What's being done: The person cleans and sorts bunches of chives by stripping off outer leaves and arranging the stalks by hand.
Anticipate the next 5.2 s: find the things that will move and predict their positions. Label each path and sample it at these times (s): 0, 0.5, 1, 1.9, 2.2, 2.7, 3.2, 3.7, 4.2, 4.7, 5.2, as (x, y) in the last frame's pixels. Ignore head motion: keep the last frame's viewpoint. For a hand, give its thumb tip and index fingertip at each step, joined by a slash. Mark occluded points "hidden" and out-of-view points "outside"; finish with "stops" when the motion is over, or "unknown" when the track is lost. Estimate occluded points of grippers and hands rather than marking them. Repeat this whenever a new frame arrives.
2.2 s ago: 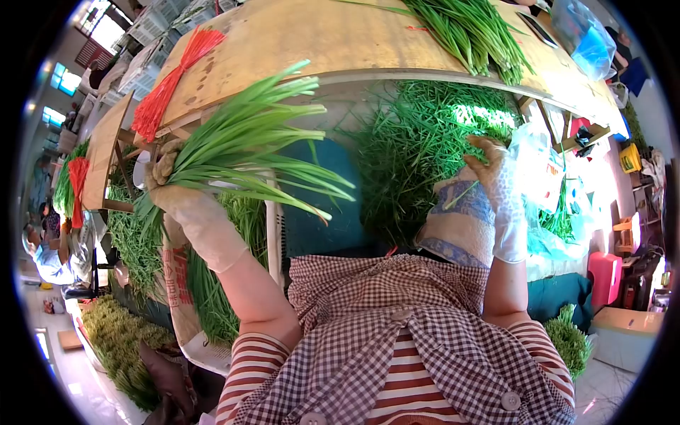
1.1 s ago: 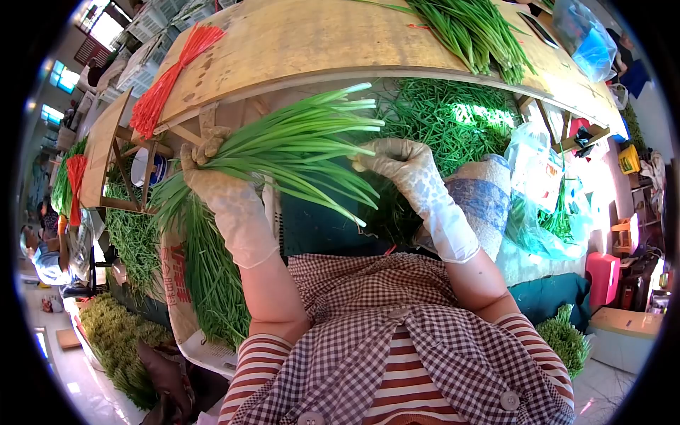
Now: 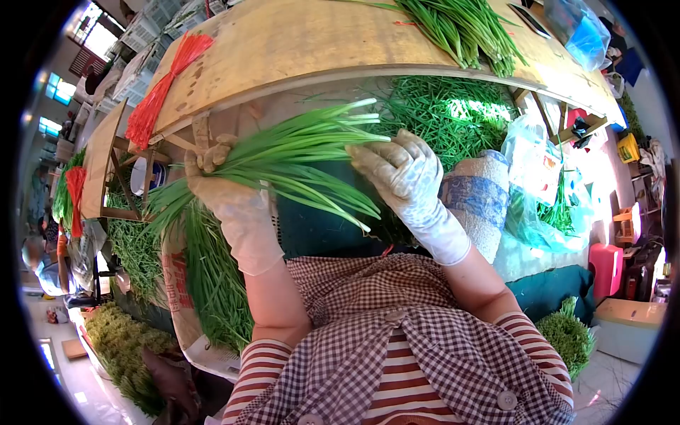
bunch of green chives: (278, 157) (278, 158) (283, 158) (273, 160) (292, 157) (289, 165) (276, 169) (268, 163) (200, 147) (263, 83) (265, 47)
left hand: (192, 151)/(204, 174) (188, 153)/(203, 173) (197, 146)/(209, 171) (170, 159)/(182, 178) (187, 148)/(198, 124) (181, 151)/(199, 181) (167, 158)/(186, 186) (159, 148)/(177, 177) (105, 133)/(119, 153) (298, 39)/(272, 52) (316, 14)/(309, 16)
right hand: (366, 164)/(359, 149) (415, 151)/(412, 141) (367, 165)/(370, 151) (474, 134)/(477, 128) (389, 146)/(384, 139) (362, 179)/(352, 175) (367, 184)/(357, 178) (389, 189)/(386, 183) (487, 87)/(478, 83) (436, 114)/(433, 119) outside/(490, 5)

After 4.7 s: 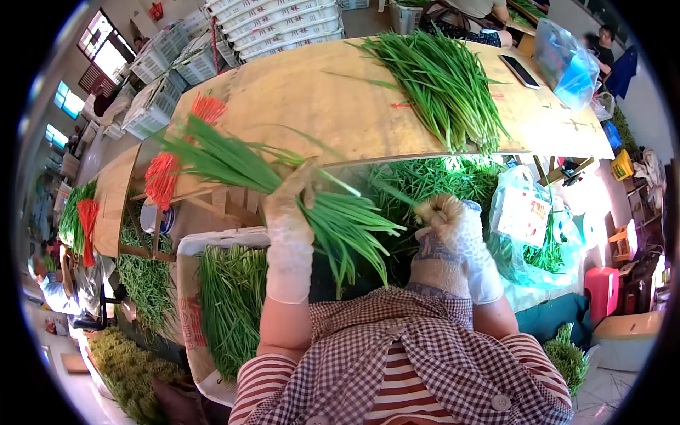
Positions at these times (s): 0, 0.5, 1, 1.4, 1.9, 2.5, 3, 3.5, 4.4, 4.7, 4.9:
bunch of green chives: (282, 189) (282, 162) (282, 102) (311, 103) (311, 103) (311, 103) (306, 140) (308, 149) (295, 152) (262, 151) (235, 141)
left hand: (311, 164)/(291, 176) (326, 151)/(320, 148) (256, 35)/(266, 37) (246, 160)/(253, 164) (314, 189)/(321, 192) (273, 179)/(279, 179) (319, 174)/(320, 177) (320, 181)/(327, 182) (327, 187)/(334, 183) (280, 167)/(291, 165) (250, 152)/(262, 147)
right hand: (423, 210)/(421, 212) (475, 98)/(478, 100) (325, 145)/(328, 107) (377, 149)/(385, 139) (329, 214)/(329, 206) (353, 240)/(357, 235) (331, 193)/(331, 192) (346, 189)/(340, 190) (344, 193)/(338, 201) (408, 224)/(413, 226) (353, 173)/(361, 180)

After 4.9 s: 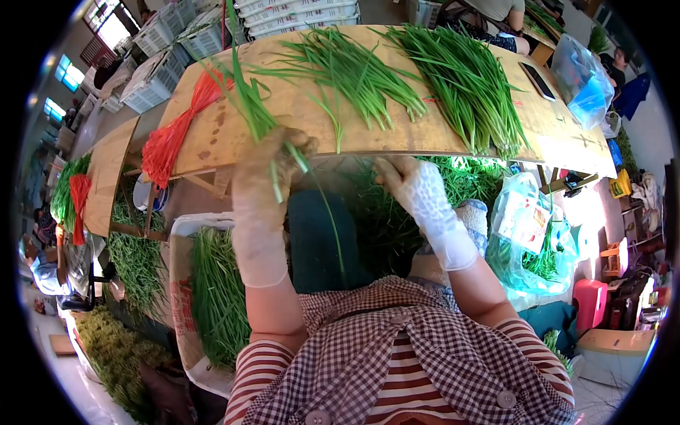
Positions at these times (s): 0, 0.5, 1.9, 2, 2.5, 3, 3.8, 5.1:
bunch of green chives: (258, 117) (247, 125) (303, 132) (306, 131) (314, 135) (308, 140) (309, 141) (311, 126)
left hand: (278, 131)/(292, 127) (270, 139)/(276, 138) (344, 160)/(351, 162) (341, 161)/(348, 163) (350, 169)/(359, 172) (347, 167)/(348, 168) (346, 164)/(351, 166) (344, 144)/(346, 146)
right hand: (379, 165)/(384, 172) (389, 212)/(396, 208) (366, 185)/(365, 180) (366, 183)/(365, 179) (362, 182)/(362, 183) (367, 172)/(361, 173) (364, 176)/(363, 177) (374, 151)/(371, 161)

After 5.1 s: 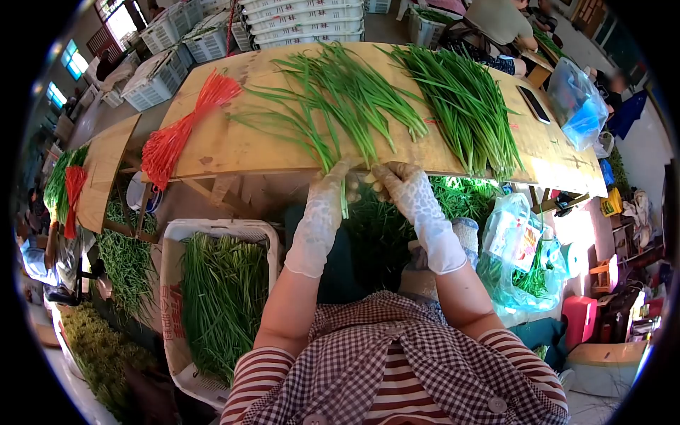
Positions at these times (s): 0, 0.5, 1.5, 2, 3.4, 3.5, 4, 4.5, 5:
bunch of green chives: (317, 140) (314, 143) (325, 153) (337, 157) (317, 136) (322, 142) (294, 118) (340, 142) (312, 123)
left hand: (348, 160)/(349, 162) (349, 165)/(348, 166) (354, 170)/(360, 173) (366, 182)/(370, 187) (340, 149)/(343, 153) (347, 158)/(351, 161) (326, 125)/(331, 128) (374, 165)/(378, 167) (356, 138)/(361, 135)
right hand: (377, 168)/(373, 178) (386, 161)/(399, 166) (390, 242)/(392, 232) (372, 206)/(375, 203) (362, 163)/(376, 162) (362, 185)/(378, 177) (401, 199)/(411, 198) (385, 184)/(392, 183) (401, 232)/(401, 223)

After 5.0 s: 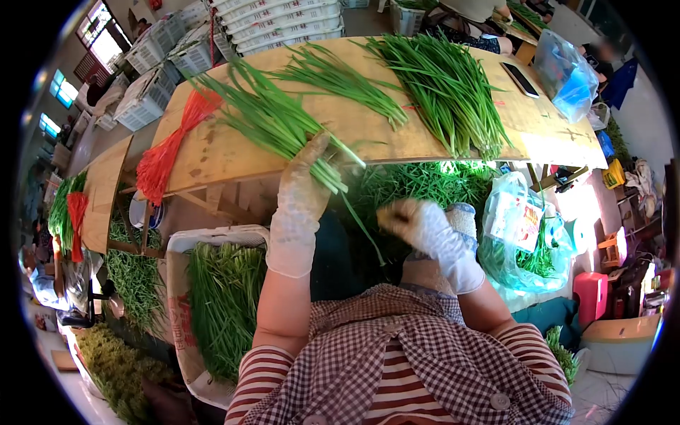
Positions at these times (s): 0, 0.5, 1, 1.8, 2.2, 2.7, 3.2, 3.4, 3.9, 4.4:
bunch of green chives: (278, 125) (278, 131) (292, 137) (253, 146) (278, 141) (272, 145) (276, 136) (288, 137) (271, 112) (313, 142)
left hand: (323, 134)/(328, 131) (320, 148)/(325, 147) (330, 152)/(334, 153) (304, 174)/(306, 169) (317, 160)/(324, 156) (297, 162)/(304, 160) (320, 152)/(321, 153) (335, 154)/(325, 148) (312, 129)/(312, 124) (355, 162)/(360, 160)
right hand: (384, 222)/(385, 213) (382, 124)/(388, 124) (354, 163)/(364, 159) (364, 138)/(375, 139) (352, 167)/(359, 161) (360, 236)/(361, 227) (364, 145)/(373, 143) (347, 176)/(356, 166) (373, 206)/(379, 203) (370, 180)/(375, 174)

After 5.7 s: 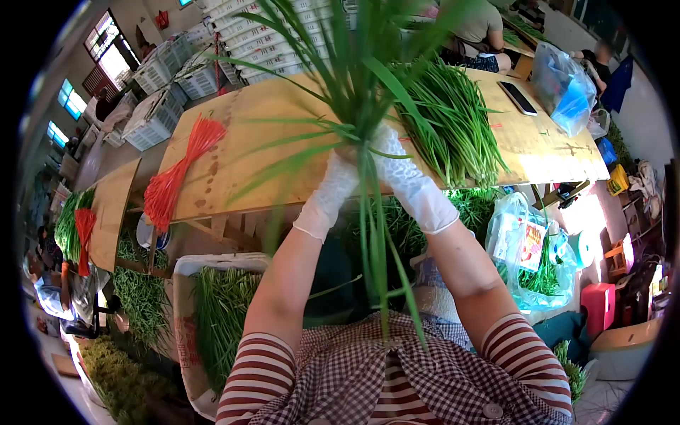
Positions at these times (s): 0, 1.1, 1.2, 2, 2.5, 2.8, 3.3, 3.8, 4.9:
bunch of green chives: (359, 112) (339, 168) (333, 163) (341, 90) (320, 152) (322, 146) (323, 163) (338, 155) (335, 163)
left hand: (364, 131)/(361, 126) (380, 180)/(387, 177) (378, 184)/(382, 179) (371, 129)/(364, 114) (352, 147)/(360, 144) (363, 159)/(367, 148) (353, 160)/(359, 156) (373, 170)/(375, 163) (375, 167)/(380, 172)
right hand: (342, 142)/(348, 107) (406, 194)/(408, 186) (392, 202)/(398, 185) (327, 120)/(339, 82) (398, 174)/(397, 164) (410, 181)/(402, 175) (416, 205)/(418, 191) (376, 223)/(397, 198) (400, 229)/(396, 222)

